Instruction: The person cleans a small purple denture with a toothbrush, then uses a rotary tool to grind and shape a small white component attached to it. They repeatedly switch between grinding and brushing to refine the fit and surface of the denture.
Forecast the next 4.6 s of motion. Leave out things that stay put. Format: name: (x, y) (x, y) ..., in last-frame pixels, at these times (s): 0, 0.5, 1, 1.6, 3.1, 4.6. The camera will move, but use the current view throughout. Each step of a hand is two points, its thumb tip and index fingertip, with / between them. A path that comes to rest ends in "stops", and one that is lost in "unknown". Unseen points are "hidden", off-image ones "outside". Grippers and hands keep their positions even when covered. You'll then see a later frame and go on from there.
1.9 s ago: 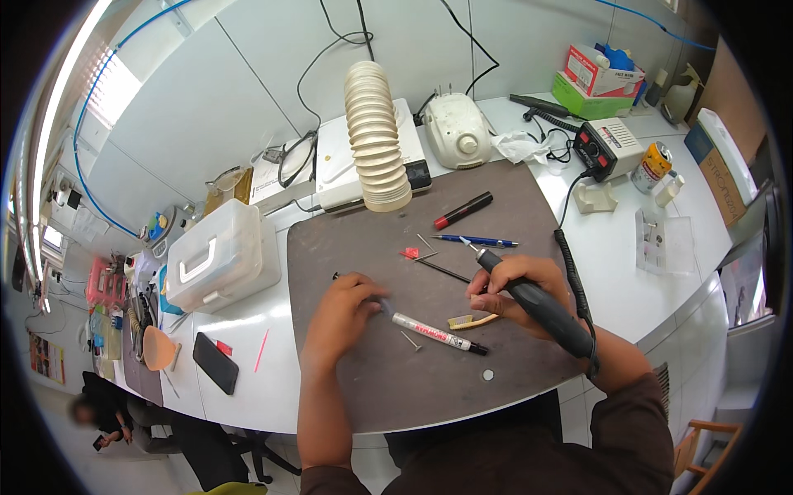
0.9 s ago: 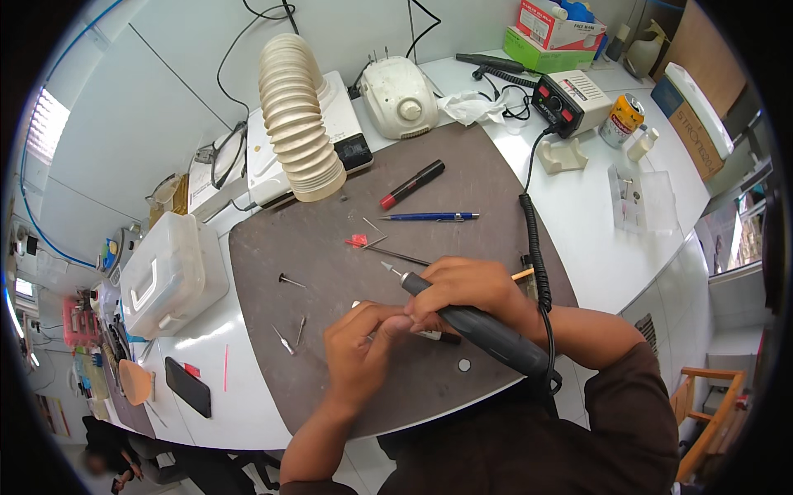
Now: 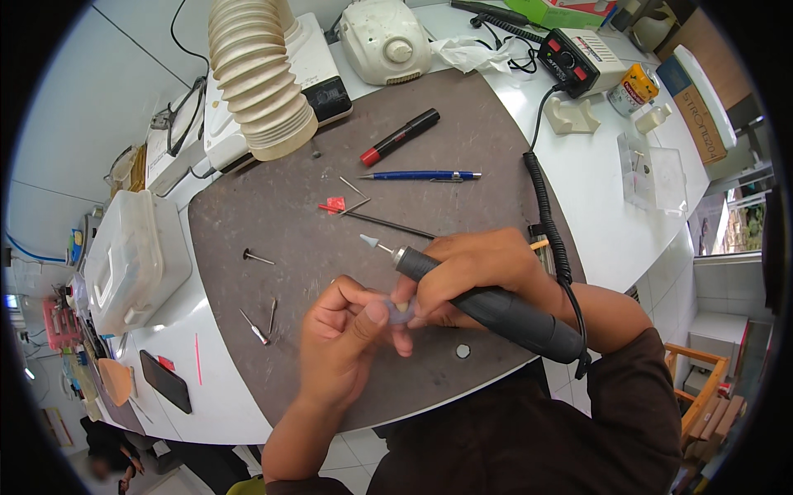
black rotary handpiece: (493, 307) (503, 304) (503, 309) (505, 313) (547, 320) (547, 326)
small purple denture model: (399, 311) (404, 328) (405, 332) (407, 335) (387, 334) (386, 336)
small white tooth crown: (401, 306) (406, 321) (403, 327) (405, 331) (395, 326) (396, 329)
left hand: (371, 305)/(375, 306) (396, 339)/(386, 304) (414, 357)/(395, 320) (411, 368)/(393, 322) (400, 356)/(383, 313) (405, 352)/(389, 313)
right hand: (423, 325)/(422, 308) (430, 345)/(430, 309) (430, 347)/(434, 309) (432, 353)/(444, 317) (475, 354)/(453, 315) (462, 352)/(464, 321)

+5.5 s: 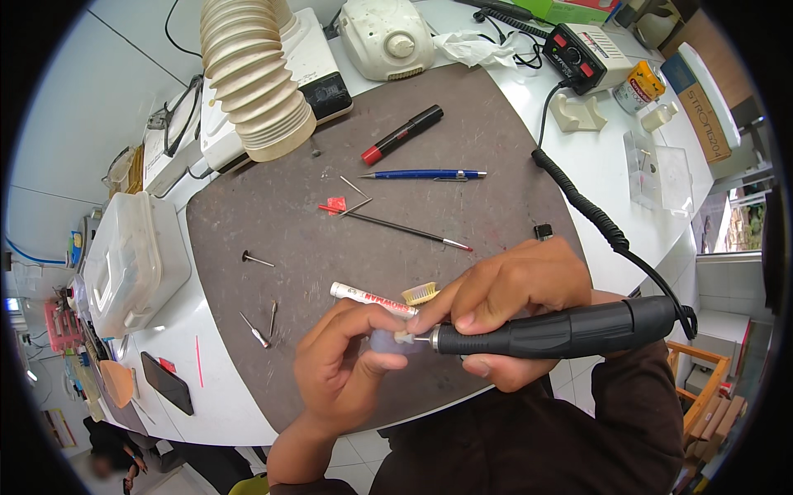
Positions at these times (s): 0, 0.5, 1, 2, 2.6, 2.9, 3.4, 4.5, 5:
black rotary handpiece: (554, 333) (553, 338) (553, 339) (554, 338) (553, 338) (553, 340) (553, 340) (534, 313) (518, 320)
small purple denture model: (388, 343) (390, 344) (388, 343) (389, 344) (389, 346) (390, 346) (387, 346) (410, 339) (409, 346)
right hand: (465, 359)/(472, 329) (467, 363)/(473, 332) (466, 362)/(475, 332) (466, 362)/(475, 332) (468, 364)/(474, 330) (469, 363)/(475, 330) (469, 365)/(474, 332) (448, 358)/(466, 319) (437, 352)/(455, 330)

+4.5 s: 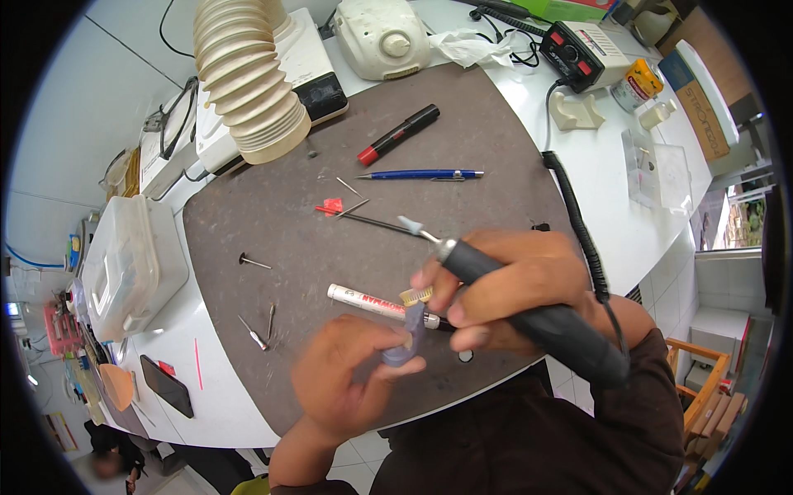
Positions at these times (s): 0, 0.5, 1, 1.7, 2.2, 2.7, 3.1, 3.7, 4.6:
black rotary handpiece: (533, 314) (517, 321) (523, 321) (521, 323) (505, 325) (505, 324) (521, 328) (522, 332) (512, 318)
small purple denture model: (408, 340) (408, 347) (408, 351) (408, 352) (411, 347) (411, 360) (408, 356) (405, 354) (407, 336)
small white tooth crown: (406, 342) (400, 343) (403, 345) (405, 348) (400, 344) (397, 355) (398, 347) (398, 344) (417, 325)
left hand: (420, 358)/(396, 331) (415, 363)/(387, 332) (412, 377)/(380, 333) (416, 375)/(388, 333) (425, 365)/(368, 320) (426, 393)/(353, 342) (399, 387)/(360, 334) (400, 379)/(370, 335) (414, 344)/(391, 324)
right hand: (446, 360)/(464, 321) (435, 354)/(452, 333) (444, 363)/(461, 336) (450, 357)/(456, 338) (460, 358)/(435, 344) (445, 353)/(430, 342) (450, 362)/(447, 348) (453, 359)/(460, 341) (432, 336)/(436, 318)

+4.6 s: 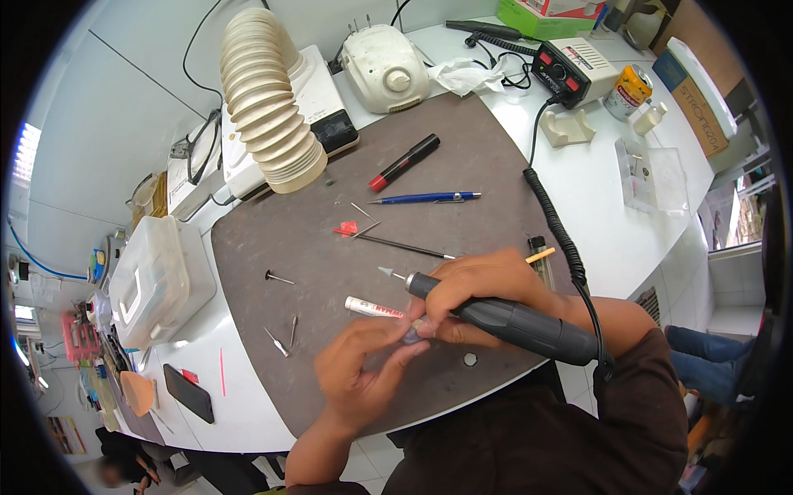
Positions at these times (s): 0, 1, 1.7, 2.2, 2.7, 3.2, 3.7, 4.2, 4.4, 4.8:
black rotary handpiece: (502, 318) (497, 291) (532, 248) (525, 260) (502, 309) (494, 311) (490, 329) (499, 308) stops
small purple denture model: (411, 335) (407, 245) (421, 265) (370, 286) (383, 306) (393, 317) (399, 321) (401, 325) (397, 327) (395, 328)
small white tooth crown: (420, 325) (413, 330) (434, 253) (431, 260) (414, 308) (413, 305) (411, 313) (408, 320) (399, 319) (397, 317)
left hand: (421, 347)/(400, 328) (408, 335)/(402, 336) (395, 274)/(402, 251) (384, 287)/(372, 263) (371, 311)/(380, 260) (375, 318)/(411, 271) (383, 312)/(440, 308) (363, 309)/(437, 309) (351, 309)/(427, 309) (350, 312)/(423, 307)
right hand: (433, 336)/(436, 319) (424, 338)/(430, 308) (446, 260)/(469, 231) (440, 270)/(454, 251) (440, 319)/(439, 312) (442, 318)/(438, 313) (441, 328)/(424, 322) (437, 326)/(427, 319) (433, 335)/(430, 319) (434, 336)/(433, 320)

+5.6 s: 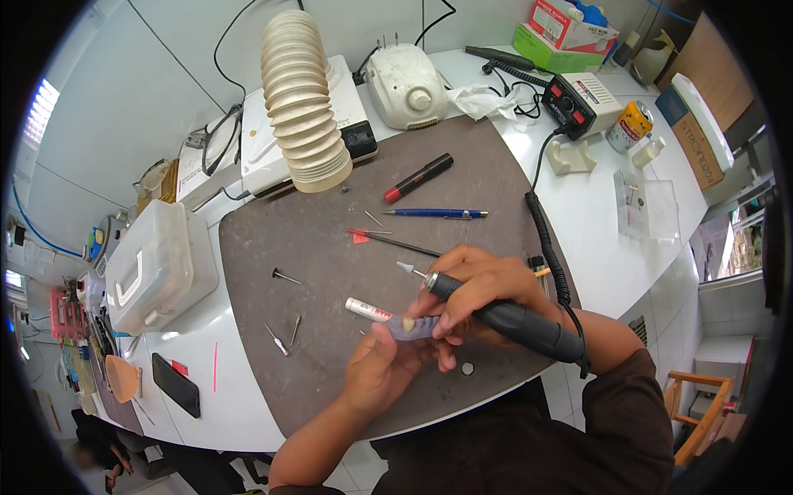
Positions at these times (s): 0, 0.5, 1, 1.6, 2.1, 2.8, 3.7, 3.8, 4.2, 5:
black rotary handpiece: (506, 318) (506, 318) (504, 324) (498, 324) (502, 334) (499, 353) (532, 334) (541, 337) (542, 361) (538, 367)
small purple denture model: (413, 328) (414, 330) (412, 336) (415, 361) (407, 361) (406, 358) (406, 355) (403, 355) (397, 359) (398, 362)
small white tooth crown: (408, 323) (409, 325) (406, 331) (425, 352) (425, 359) (424, 360) (423, 352) (419, 353) stops
left hand: (369, 326)/(437, 309) (371, 328)/(440, 304) (363, 324)/(435, 317) (390, 312)/(435, 350) (374, 304)/(427, 373) (363, 308)/(425, 368) (425, 357)/(410, 330) (423, 358)/(405, 329) stops
right hand: (449, 336)/(444, 327) (452, 342)/(444, 327) (443, 355)/(439, 331) (437, 354)/(436, 336) (444, 368)/(449, 349) (448, 363)/(451, 359) (474, 376)/(458, 338) (487, 373)/(464, 342) (472, 377)/(473, 350) (461, 374)/(471, 352)

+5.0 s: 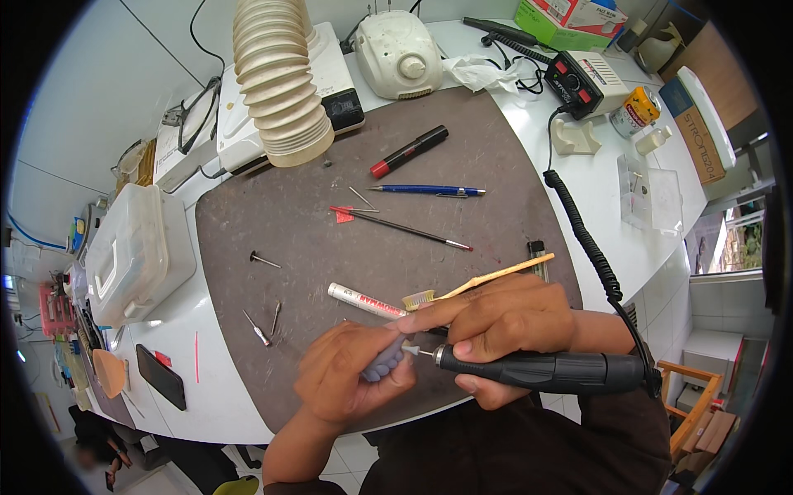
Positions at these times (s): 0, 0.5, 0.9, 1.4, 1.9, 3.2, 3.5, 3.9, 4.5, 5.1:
black rotary handpiece: (543, 370) (533, 353) (513, 355) (504, 357) (488, 357) (531, 358) (521, 363) stops
small purple denture model: (385, 360) (389, 345) (392, 349) (393, 337) (400, 290) (345, 271) stops
small white tooth crown: (405, 345) (405, 348) (409, 351) (416, 331) hidden (404, 329) stops
left hand: (410, 353)/(388, 326) (404, 356)/(394, 322) (408, 357)/(400, 324) (402, 347)/(402, 307) (396, 308)/(390, 280) (401, 344)/(392, 326) (397, 347)/(391, 330) (395, 346)/(393, 331) stops
right hand: (455, 374)/(468, 352) (456, 376)/(464, 357) (446, 361)/(449, 353) (448, 353)/(446, 354) (443, 331)/(435, 352) (451, 362)/(455, 339) (445, 361)/(464, 341) (441, 366)/(467, 343) stops

